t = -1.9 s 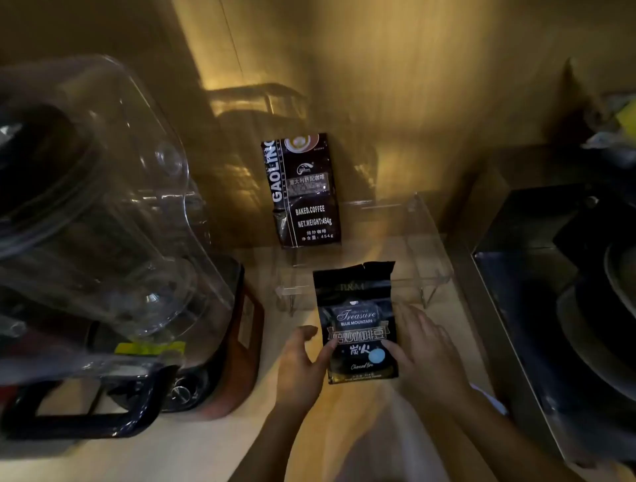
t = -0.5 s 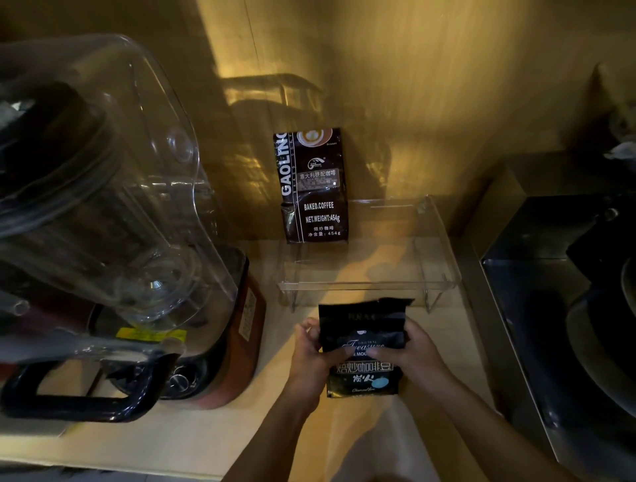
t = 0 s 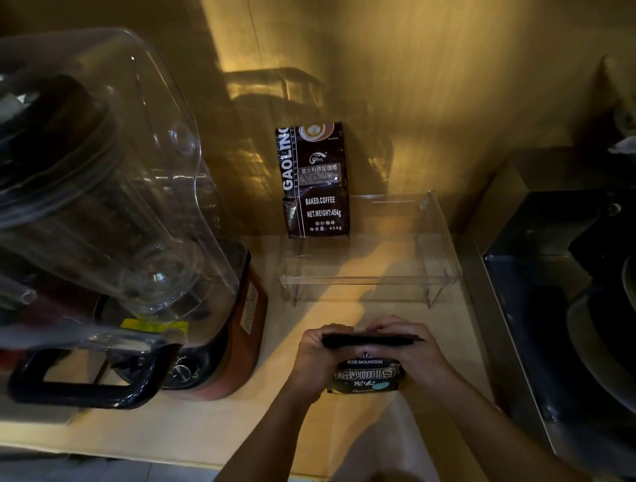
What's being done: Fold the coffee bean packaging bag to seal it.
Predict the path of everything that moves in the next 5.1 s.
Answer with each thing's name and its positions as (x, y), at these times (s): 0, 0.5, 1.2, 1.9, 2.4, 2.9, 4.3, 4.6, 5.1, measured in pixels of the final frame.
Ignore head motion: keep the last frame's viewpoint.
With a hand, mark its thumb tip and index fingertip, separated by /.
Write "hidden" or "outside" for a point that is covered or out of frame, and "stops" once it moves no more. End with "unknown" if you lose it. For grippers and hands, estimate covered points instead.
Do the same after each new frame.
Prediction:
black Treasure coffee bean bag: (365, 364) (367, 344) (366, 346) (373, 331) (374, 342) (372, 337) (381, 357) stops
left hand: (363, 352)/(362, 337) (357, 336)/(360, 329) (366, 336)/(365, 320) (333, 313)/(320, 303) (349, 324)/(334, 306) (347, 323)/(346, 300) (398, 313)/(393, 314) (398, 310)/(397, 310) (399, 314)/(395, 321)
right hand: (366, 353)/(368, 335) (373, 339)/(372, 330) (371, 345)/(367, 327) (396, 321)/(389, 309) (406, 316)/(401, 329) (403, 322)/(405, 306) (402, 319)/(406, 320) stops

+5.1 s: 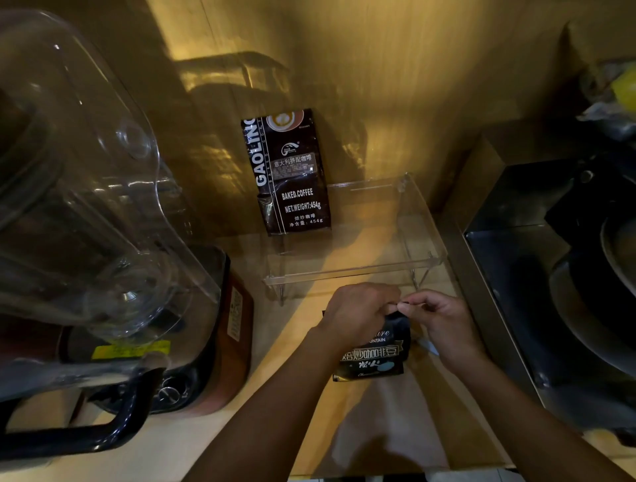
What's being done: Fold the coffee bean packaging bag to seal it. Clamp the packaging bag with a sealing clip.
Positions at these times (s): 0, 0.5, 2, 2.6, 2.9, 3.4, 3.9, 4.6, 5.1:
black Treasure coffee bean bag: (376, 346) (377, 345) (374, 340) (372, 340) (371, 344) (369, 355) (367, 344) (378, 350) (378, 358)
left hand: (390, 302)/(387, 310) (384, 300)/(388, 301) (356, 302)/(351, 309) (338, 299)/(332, 307) (334, 303)/(336, 310) (332, 306)/(334, 314) (322, 312)/(327, 319) (380, 307)/(376, 306) (382, 308)/(377, 313)
right hand: (398, 306)/(399, 305) (397, 301)/(398, 302) (403, 297)/(404, 307) (405, 299)/(406, 308) (388, 306)/(381, 303) (352, 318)/(350, 312) (387, 301)/(393, 309) (399, 305)/(401, 314) (401, 304)/(399, 311)

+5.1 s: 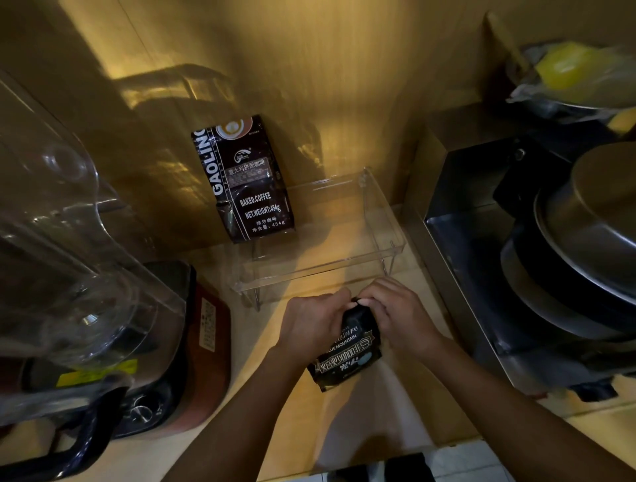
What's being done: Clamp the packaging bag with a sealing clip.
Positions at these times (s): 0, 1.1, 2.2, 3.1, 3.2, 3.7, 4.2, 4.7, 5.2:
black Treasure coffee bean bag: (348, 350) (341, 342) (342, 341) (340, 344) (340, 344) (334, 334) (329, 319) (332, 322) (335, 321)
light blue sealing clip: hidden (401, 312) (381, 302) (385, 305) (385, 304) (392, 302) (387, 287) (370, 290) (364, 289)
left hand: (346, 301)/(343, 307) (333, 300)/(346, 297) (353, 288)/(347, 297) (350, 292)/(342, 304) (352, 293)/(344, 304) (327, 291)/(337, 274) (326, 280)/(340, 280) (336, 282)/(343, 282) (342, 279)/(344, 285)
right hand: (366, 295)/(364, 302) (409, 325)/(411, 326) (394, 313)/(395, 306) (396, 317)/(405, 308) (398, 316)/(405, 308) (396, 316)/(401, 309) (392, 302)/(396, 291) (378, 302)/(377, 285) (368, 293)/(372, 282)

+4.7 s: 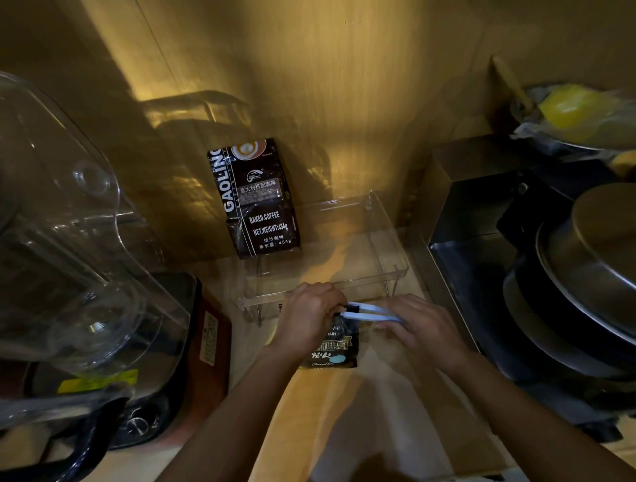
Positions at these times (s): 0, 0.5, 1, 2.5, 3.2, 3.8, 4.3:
light blue sealing clip: (372, 313) (366, 312) (353, 311) (349, 304) (343, 310) (334, 310) (332, 315)
left hand: (339, 303)/(346, 304) (344, 301)/(347, 306) (342, 308)/(345, 307) (338, 304)/(342, 301) (343, 306)/(343, 312) (325, 306)/(326, 306) (321, 301)/(321, 307)
right hand: (379, 325)/(379, 309) (369, 316)/(375, 304) (347, 309)/(356, 300) (361, 315)/(359, 301) (349, 318)/(347, 298) (353, 321)/(355, 307) (355, 321)/(356, 309)

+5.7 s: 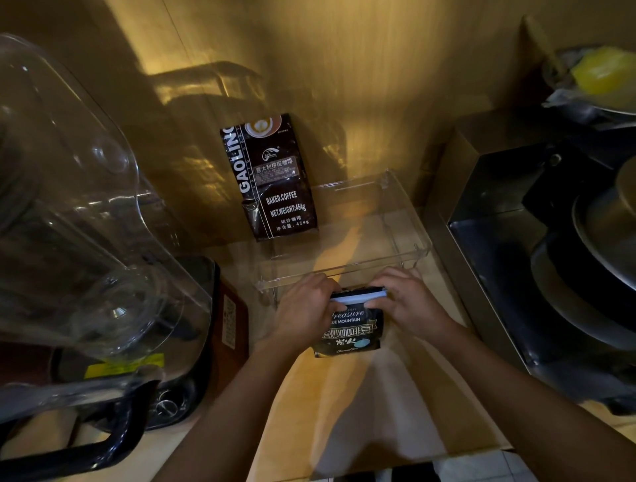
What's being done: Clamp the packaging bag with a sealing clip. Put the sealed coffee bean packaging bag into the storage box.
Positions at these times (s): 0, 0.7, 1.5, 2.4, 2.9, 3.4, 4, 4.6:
light blue sealing clip: (350, 297) (355, 294) (338, 295) (328, 295) (329, 294) (329, 294) (339, 296) (344, 292)
left hand: (344, 297)/(339, 286) (351, 295)/(354, 286) (335, 297)/(327, 287) (321, 301)/(316, 288) (317, 296)/(315, 289) (315, 295)/(313, 290) (329, 312)/(322, 294) (351, 356)/(333, 311)
right hand: (365, 298)/(366, 288) (362, 293)/(369, 293) (352, 289)/(354, 283) (332, 290)/(333, 281) (333, 291)/(334, 281) (331, 291)/(334, 282) (343, 299)/(345, 271) (359, 356)/(364, 297)

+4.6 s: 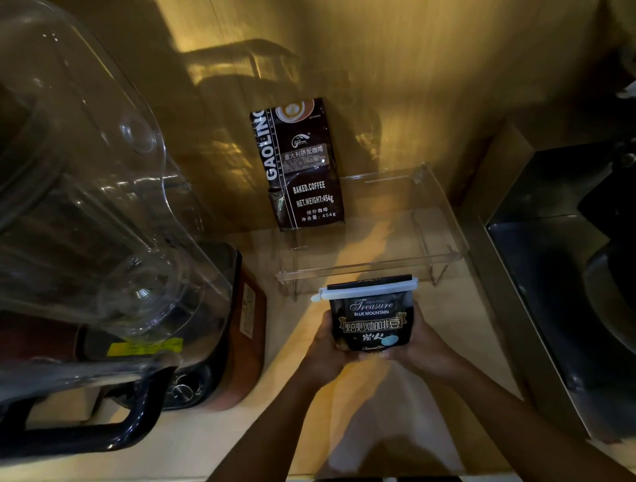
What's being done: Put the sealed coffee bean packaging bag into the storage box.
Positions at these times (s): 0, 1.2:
black Treasure coffee bean bag: (372, 317) (412, 194)
light blue sealing clip: (367, 290) (408, 158)
left hand: (370, 358)/(353, 309) (392, 231)/(372, 191)
right hand: (378, 359)/(387, 298) (411, 236)/(425, 183)

